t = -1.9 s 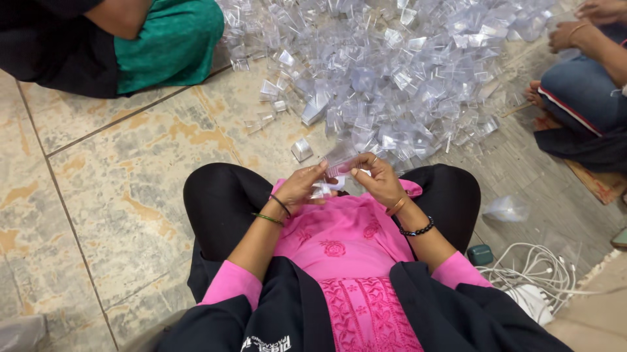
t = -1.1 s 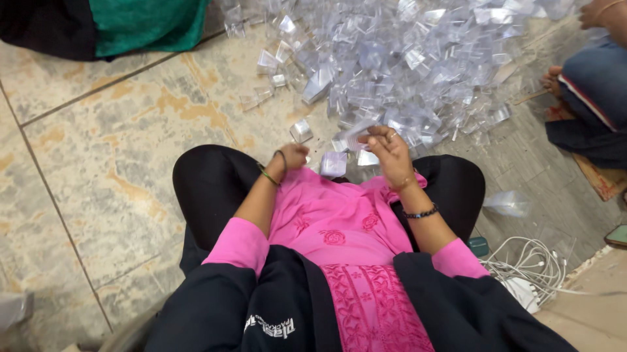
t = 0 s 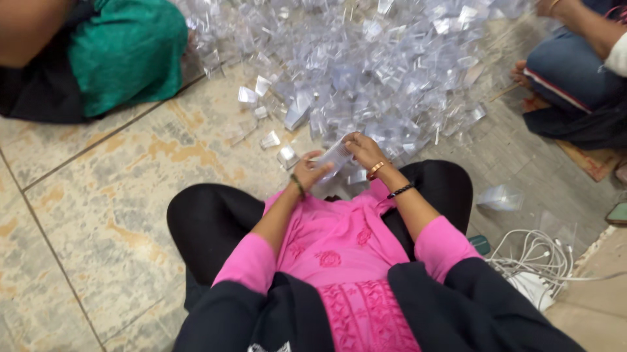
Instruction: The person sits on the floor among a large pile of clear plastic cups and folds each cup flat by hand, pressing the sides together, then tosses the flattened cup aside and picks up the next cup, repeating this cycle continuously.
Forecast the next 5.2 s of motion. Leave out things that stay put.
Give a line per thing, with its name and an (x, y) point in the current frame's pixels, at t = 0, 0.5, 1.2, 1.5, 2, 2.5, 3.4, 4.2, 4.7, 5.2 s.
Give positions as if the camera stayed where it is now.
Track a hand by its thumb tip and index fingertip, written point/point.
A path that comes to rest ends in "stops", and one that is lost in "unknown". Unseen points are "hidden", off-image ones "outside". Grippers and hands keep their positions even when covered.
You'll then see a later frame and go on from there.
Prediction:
tall stack of clear plastic cups: (333, 157) (297, 152) (277, 208) (260, 204) (295, 216) (305, 217) (307, 235) (312, 226) (314, 221) (298, 236)
left hand: (333, 163)/(325, 149) (283, 166)/(283, 148) (252, 182)/(281, 172) (219, 179)/(245, 163) (258, 199)/(293, 200) (300, 224)/(304, 214) (270, 222)/(304, 223) (309, 251)/(292, 220) (310, 238)/(304, 224) (270, 231)/(278, 204)
right hand: (346, 142)/(341, 139) (330, 153)/(322, 137) (291, 188)/(284, 179) (274, 190)/(260, 166) (295, 204)/(300, 182) (311, 200)/(317, 181) (311, 238)/(318, 200) (321, 224)/(321, 193) (322, 227)/(323, 193) (313, 214)/(302, 205)

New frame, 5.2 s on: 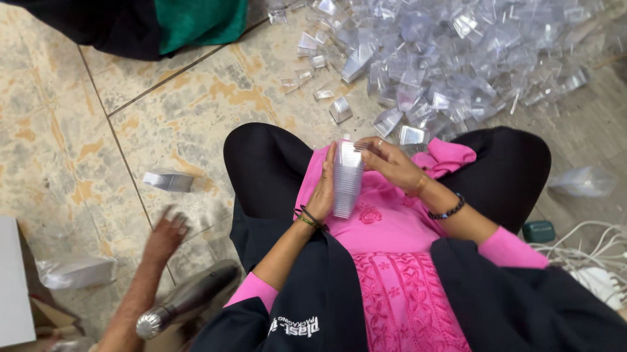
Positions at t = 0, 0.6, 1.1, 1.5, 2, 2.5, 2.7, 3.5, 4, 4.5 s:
tall stack of clear plastic cups: (347, 179) (352, 191) (349, 193) (322, 175) (159, 238) (167, 247) stops
clear plastic cup: (340, 110) (340, 110) (340, 110) (340, 110) (340, 110) (359, 93) (376, 86) (390, 153) (375, 129) hidden
left hand: (324, 163)/(333, 144) (317, 165)/(335, 157) (315, 165)/(342, 157) (303, 141)/(313, 136) (184, 211)/(164, 208) (222, 115)/(201, 105) (334, 91)/(332, 79) (392, 139)/(397, 125) (367, 126)/(347, 111) (388, 201)/(380, 199)
right hand: (366, 156)/(356, 147) (363, 163)/(351, 161) (359, 166)/(353, 159) (360, 159)/(361, 140) (363, 130)/(369, 111) (348, 90)/(362, 75) (375, 81)/(373, 75) (410, 162)/(404, 144) (382, 141)/(378, 139) (376, 127)/(381, 119)

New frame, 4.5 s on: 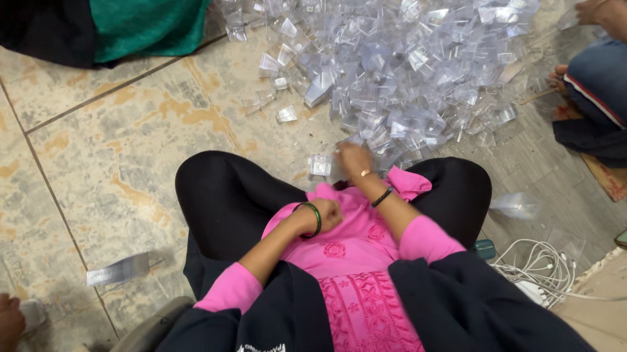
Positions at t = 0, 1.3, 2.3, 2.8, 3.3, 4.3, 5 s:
short stack of clear plastic cups: hidden hidden hidden (280, 133) (315, 122) (326, 166) (331, 160)
left hand: (341, 220)/(334, 218) (302, 150)/(303, 136) (272, 134)/(272, 129) (271, 114)/(280, 117) (299, 129)/(297, 114) (336, 174)/(328, 156) (316, 166)/(312, 162)
right hand: (330, 155)/(335, 148) (345, 157)/(342, 148) (327, 174)/(322, 167) (332, 104)/(330, 94) (325, 118)/(322, 114) (340, 178)/(333, 171) (346, 164)/(342, 159)

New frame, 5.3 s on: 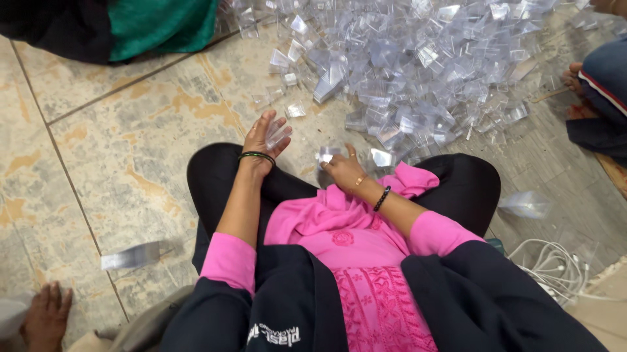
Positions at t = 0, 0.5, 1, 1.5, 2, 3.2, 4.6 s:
clear plastic cup: (295, 110) (293, 108) (279, 122) (271, 120) (307, 134) hidden (293, 110)
left hand: (269, 116)/(274, 114) (274, 91)/(269, 91) (259, 85)/(264, 87) (231, 84)/(253, 84) (316, 139)/(299, 94) (313, 134)/(304, 127) (290, 92)/(284, 81)
right hand: (332, 168)/(325, 166) (282, 84)/(287, 86) (266, 64)/(262, 66) (280, 84)/(281, 82) (332, 121)/(317, 127) (299, 78)/(297, 72) (296, 84)/(293, 87)

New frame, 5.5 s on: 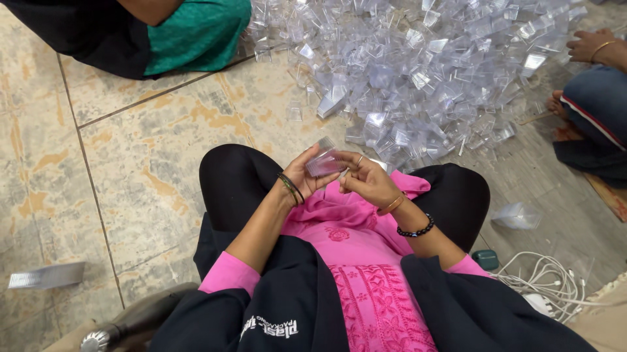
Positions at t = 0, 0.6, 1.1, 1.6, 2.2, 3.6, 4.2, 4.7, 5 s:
stack of clear plastic cups: hidden hidden (332, 157) (346, 152) (346, 160) (351, 169) (311, 196) (173, 150) (157, 187)
left hand: (316, 145)/(332, 147) (330, 174)/(317, 131) (331, 178)/(329, 144) (323, 125)/(343, 141) (337, 169)/(332, 141) (340, 177)/(343, 156) (315, 167)/(335, 179) (193, 135)/(178, 119) (167, 232)/(153, 234)
right hand: (344, 180)/(335, 156) (345, 168)/(338, 163) (331, 158)/(326, 152) (379, 147)/(373, 143) (378, 172)/(374, 158) (377, 177)/(378, 156) (340, 183)/(337, 181) (357, 153)/(361, 142) (375, 97)/(385, 92)

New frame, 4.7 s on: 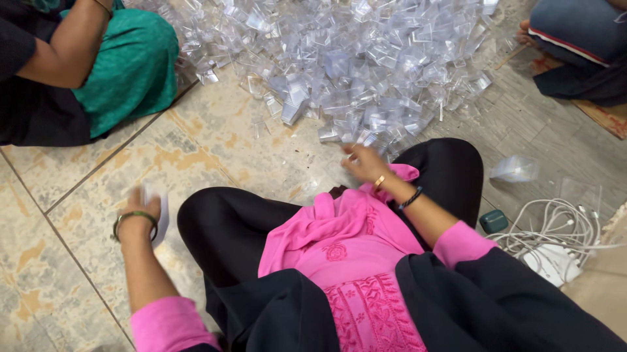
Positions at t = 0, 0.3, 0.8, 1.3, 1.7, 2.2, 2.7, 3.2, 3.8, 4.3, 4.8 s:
stack of clear plastic cups: (155, 210) (150, 251) (143, 317) (143, 317) (143, 317) (143, 317) (143, 317) (143, 317) (143, 317) (143, 317) hidden
small stack of clear plastic cups: hidden hidden hidden (293, 163) (240, 150) (264, 144) (258, 143) (285, 164) (312, 181) stops
left hand: (167, 194)/(147, 183) (177, 295)/(165, 300) (187, 186)/(166, 179) (293, 155)/(288, 143) (234, 135)/(231, 136) (264, 133)/(264, 128) (234, 129)/(261, 127) (269, 148)/(291, 148) (292, 157)/(292, 156) (307, 169)/(304, 159) (288, 154)/(291, 152)
right hand: (341, 160)/(341, 146) (342, 95)/(351, 86) (307, 86)/(310, 80) (304, 165)/(297, 154) (252, 122)/(240, 113) (264, 130)/(265, 126) (264, 107)/(260, 108) (301, 157)/(297, 145) (324, 160)/(328, 148) (333, 159)/(329, 157) (335, 104)/(346, 98)

